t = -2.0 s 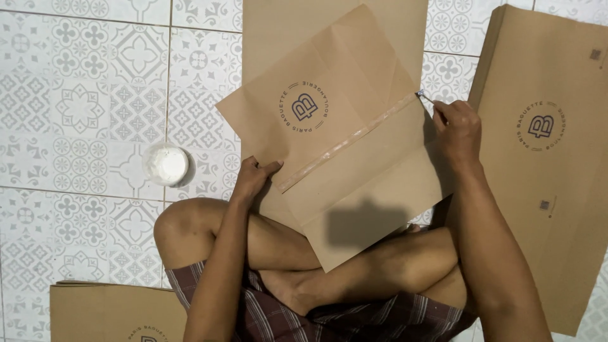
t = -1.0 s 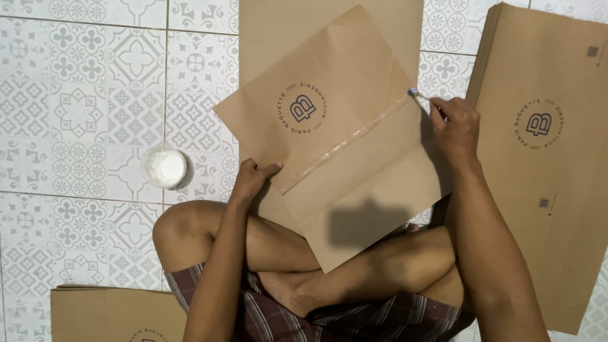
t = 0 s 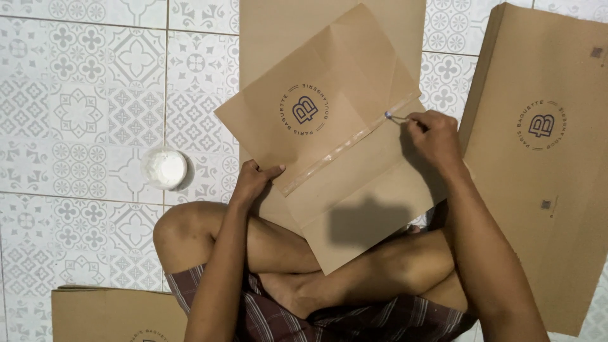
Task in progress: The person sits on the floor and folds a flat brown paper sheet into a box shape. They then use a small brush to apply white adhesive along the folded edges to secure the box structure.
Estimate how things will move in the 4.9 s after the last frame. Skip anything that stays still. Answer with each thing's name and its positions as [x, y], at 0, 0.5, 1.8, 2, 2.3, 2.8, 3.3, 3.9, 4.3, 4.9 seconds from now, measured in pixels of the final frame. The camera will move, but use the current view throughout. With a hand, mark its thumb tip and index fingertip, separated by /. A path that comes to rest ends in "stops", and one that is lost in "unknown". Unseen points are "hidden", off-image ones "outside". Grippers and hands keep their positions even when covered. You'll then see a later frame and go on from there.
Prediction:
small blue-tipped glue brush: [398, 118] [440, 87] [411, 107] [391, 121] [418, 102] [400, 113] [388, 123] [383, 127] [372, 133] [366, 139]
right hand: [411, 121]/[408, 118] [453, 96]/[451, 94] [424, 112]/[423, 109] [406, 123]/[403, 120] [433, 109]/[430, 105] [412, 122]/[411, 117] [400, 130]/[399, 129] [390, 138]/[391, 138] [382, 142]/[383, 141] [378, 147]/[377, 145]

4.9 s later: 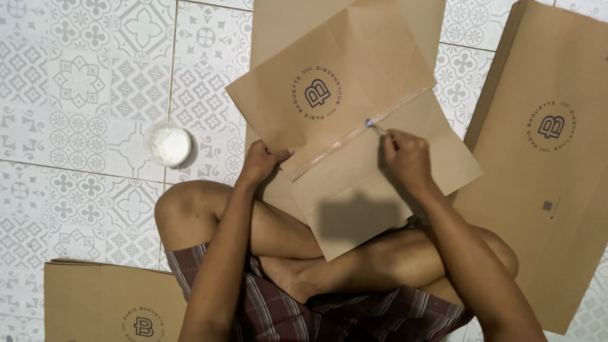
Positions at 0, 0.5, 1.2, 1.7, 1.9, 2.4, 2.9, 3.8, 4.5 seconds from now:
small blue-tipped glue brush: [377, 128] [345, 152] [344, 149] [364, 139] [351, 148] [338, 152] [311, 170] [309, 169] [323, 162]
right hand: [389, 137]/[388, 135] [354, 160]/[354, 162] [354, 155]/[355, 157] [379, 144]/[380, 142] [363, 154]/[363, 152] [344, 164]/[346, 161] [319, 178]/[318, 181] [317, 182]/[317, 182] [330, 173]/[330, 177]

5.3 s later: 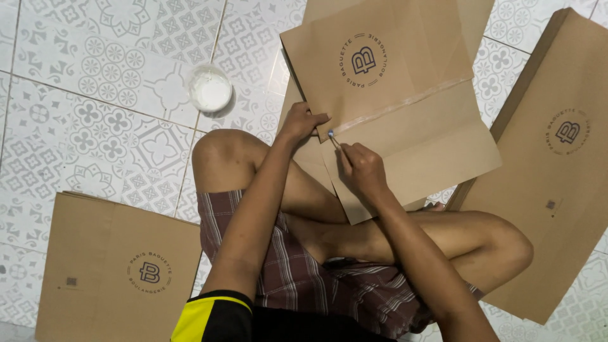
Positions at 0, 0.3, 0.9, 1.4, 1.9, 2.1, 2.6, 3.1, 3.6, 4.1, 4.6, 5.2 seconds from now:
small blue-tipped glue brush: [335, 142] [327, 146] [336, 141] [337, 142] [330, 146] [336, 142] [346, 136] [341, 137] [371, 123] [389, 115] [428, 98] [349, 133]
right hand: [344, 147]/[342, 148] [336, 152]/[334, 152] [347, 146]/[345, 147] [348, 146]/[347, 147] [340, 152]/[339, 152] [348, 147]/[347, 147] [355, 143]/[354, 142] [348, 144]/[346, 145] [379, 130]/[376, 133] [395, 123]/[393, 127] [440, 108]/[437, 108] [356, 141]/[354, 144]

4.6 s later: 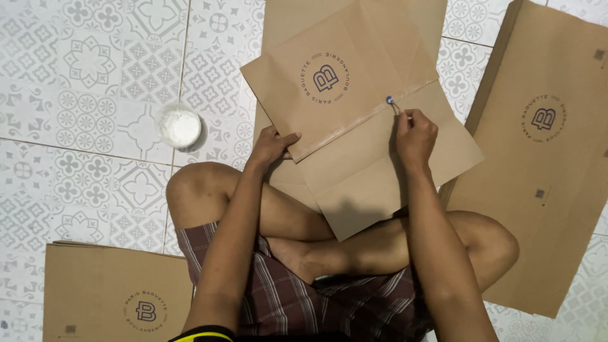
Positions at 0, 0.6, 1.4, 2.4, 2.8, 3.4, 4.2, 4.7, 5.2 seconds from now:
brown paper bag sheet with logo: [359, 114] [358, 115] [358, 114] [359, 114] [359, 114] [357, 115] [361, 113] [352, 107] [348, 92]
small blue-tipped glue brush: [394, 105] [319, 151] [308, 156] [362, 126] [383, 113] [305, 162] [204, 120] [196, 126] [196, 126]
left hand: [302, 135]/[297, 131] [303, 134]/[298, 129] [304, 134]/[299, 131] [304, 134]/[298, 129] [303, 134]/[298, 129] [301, 135]/[296, 131] [275, 131]/[275, 117] [291, 122]/[284, 108] [262, 78]/[247, 49]
right hand: [407, 114]/[404, 114] [326, 158]/[326, 161] [318, 163]/[317, 166] [373, 132]/[373, 134] [391, 123]/[390, 123] [311, 169]/[310, 172] [208, 120]/[212, 117] [256, 108]/[256, 92] [458, 144]/[449, 130]

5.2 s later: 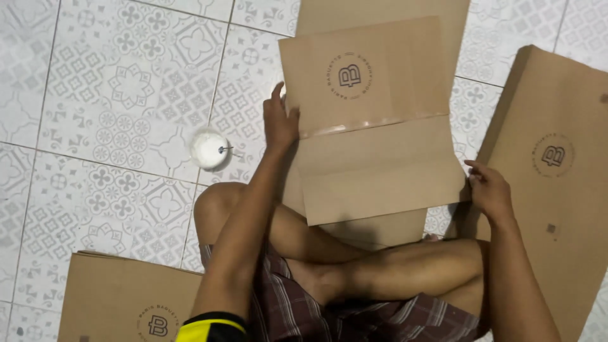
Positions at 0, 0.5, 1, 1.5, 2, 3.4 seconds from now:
brown paper bag sheet with logo: [371, 123] [374, 120] [370, 119] [374, 120] [370, 114] [370, 110]
left hand: [292, 108]/[281, 82] [290, 183]/[298, 166] [288, 158]/[284, 162] [320, 168]/[333, 142] [317, 151]/[312, 133] [292, 129]/[286, 125]
right hand: [475, 176]/[466, 162] [457, 185]/[451, 168] [441, 174]/[448, 174] [381, 180]/[376, 158] [403, 159]/[409, 148] [438, 147]/[444, 144]

